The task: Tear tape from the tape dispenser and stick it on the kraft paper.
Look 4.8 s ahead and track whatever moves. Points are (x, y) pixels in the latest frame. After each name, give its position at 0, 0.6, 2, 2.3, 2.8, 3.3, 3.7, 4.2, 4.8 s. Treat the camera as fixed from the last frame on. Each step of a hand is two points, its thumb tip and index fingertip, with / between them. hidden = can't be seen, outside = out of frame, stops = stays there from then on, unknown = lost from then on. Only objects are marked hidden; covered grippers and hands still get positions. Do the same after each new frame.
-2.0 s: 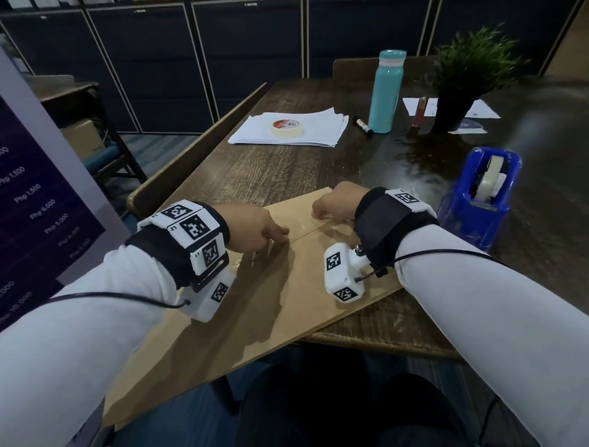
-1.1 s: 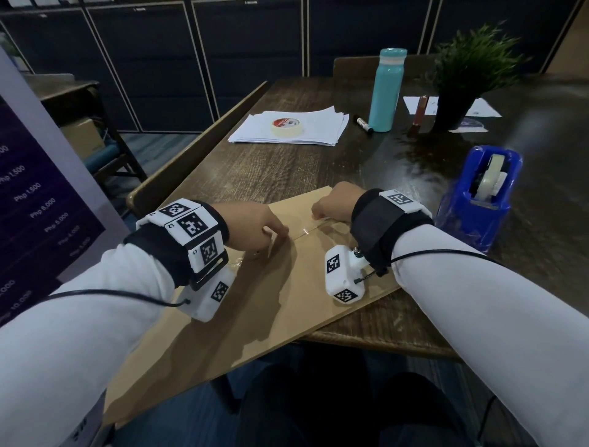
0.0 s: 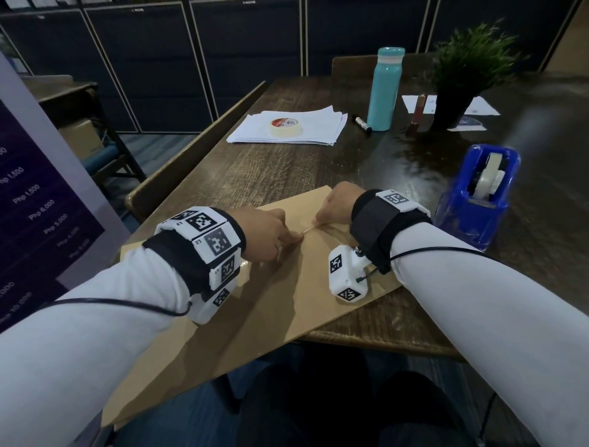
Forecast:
blue tape dispenser: (477, 197) (477, 197) (477, 197) (477, 197) (477, 197) (477, 197) (477, 197) (477, 197) (498, 214)
kraft paper envelope: (252, 290) (252, 289) (260, 281) (260, 279) (258, 279) (261, 277) stops
left hand: (271, 246)/(304, 236) (273, 243)/(304, 237) (278, 243)/(301, 242) (281, 239)/(300, 243) (283, 238)/(298, 245) (281, 241)/(300, 245) (281, 232)/(299, 238) (386, 169)/(386, 174) (484, 171)/(467, 201)
right hand: (310, 221)/(324, 213) (313, 222)/(327, 208) (298, 233)/(332, 213) (315, 229)/(338, 212) (294, 238)/(333, 213) (317, 227)/(337, 219) (346, 187)/(349, 192) (442, 121)/(458, 134) (471, 129)/(497, 180)

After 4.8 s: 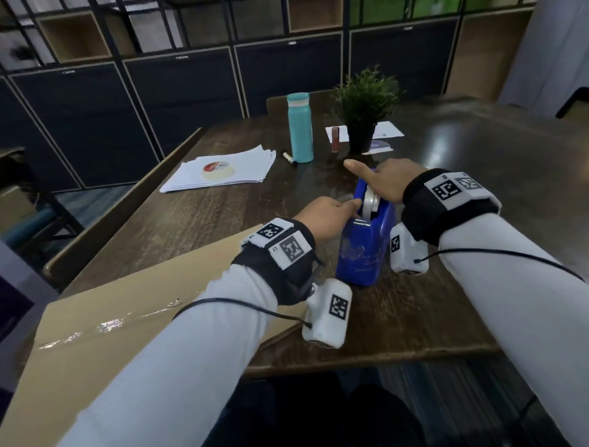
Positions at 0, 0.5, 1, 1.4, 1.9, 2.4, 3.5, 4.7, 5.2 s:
blue tape dispenser: (366, 232) (366, 230) (365, 230) (365, 232) (365, 234) (358, 209) stops
kraft paper envelope: (161, 332) (161, 332) (161, 332) (161, 332) (161, 332) (161, 332) (161, 332) (184, 325) (185, 325)
clear tape strip: hidden hidden (361, 228) (358, 233) (307, 231) (249, 221) (239, 222) (256, 253) (255, 256)
left hand: (359, 195)/(357, 221) (365, 203)/(367, 217) (361, 235)/(364, 244) (359, 241)/(354, 253) (306, 229)/(304, 245) (240, 229)/(242, 240) (218, 242)/(234, 229) (214, 269)/(246, 260) (211, 270)/(242, 262)
right hand: (345, 163)/(380, 199) (346, 156)/(386, 194) (339, 159)/(384, 192) (335, 164)/(381, 194) (342, 166)/(367, 176) (256, 215)/(254, 211) (246, 201)/(251, 207) (265, 241)/(271, 242) (261, 244)/(274, 243)

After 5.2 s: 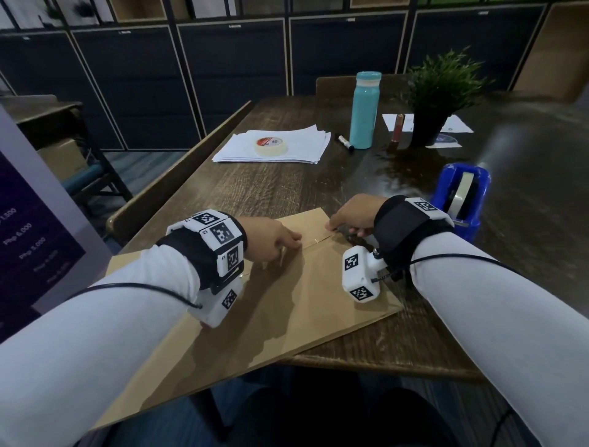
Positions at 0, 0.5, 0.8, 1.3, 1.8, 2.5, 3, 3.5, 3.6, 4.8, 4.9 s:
clear tape strip: (317, 240) (317, 239) (316, 239) (316, 240) (317, 239) (318, 241) (319, 241) (321, 239) (323, 237) (329, 238) (329, 240)
left hand: (271, 248)/(300, 244) (269, 247)/(302, 245) (269, 247)/(301, 245) (270, 248)/(298, 246) (273, 254)/(315, 234) (276, 256)/(315, 244) (276, 255)/(315, 246) (276, 246)/(315, 240) (280, 244)/(317, 233) (301, 259)/(324, 240) (300, 258)/(324, 240)
right hand: (324, 228)/(338, 229) (325, 222)/(327, 230) (320, 226)/(329, 229) (321, 228)/(332, 230) (322, 230)/(333, 230) (319, 236)/(338, 229) (323, 236)/(341, 228) (325, 233)/(349, 228) (331, 226)/(347, 230) (318, 234)/(346, 229) (314, 237)/(346, 229)

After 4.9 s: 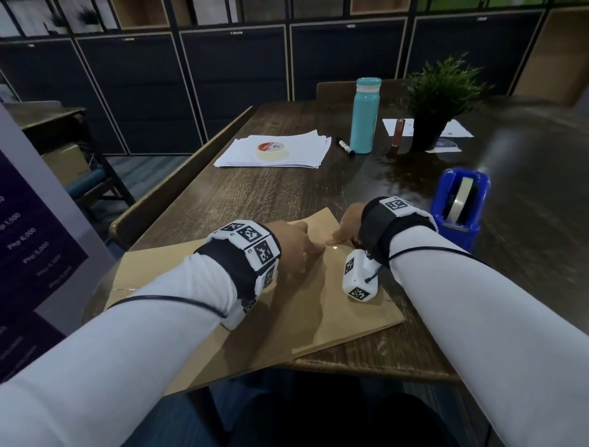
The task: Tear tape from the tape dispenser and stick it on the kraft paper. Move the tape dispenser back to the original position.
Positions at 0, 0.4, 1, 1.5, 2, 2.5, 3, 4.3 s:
blue tape dispenser: (457, 210) (457, 210) (457, 210) (457, 210) (453, 234) (450, 210) (432, 170) (421, 146)
kraft paper envelope: (250, 293) (250, 292) (247, 285) (232, 274) (216, 282) stops
left hand: (302, 263)/(325, 245) (304, 263)/(327, 245) (303, 256)/(326, 244) (307, 246)/(324, 248) (449, 201)/(432, 199) (444, 218)/(438, 212) (430, 172)/(417, 182) (418, 143)/(399, 153)
right hand: (315, 241)/(347, 234) (331, 233)/(350, 233) (334, 236)/(350, 236) (363, 204)/(364, 204) (439, 169)/(476, 193) (438, 141)/(423, 194) (438, 142)/(426, 166) (435, 142)/(435, 144)

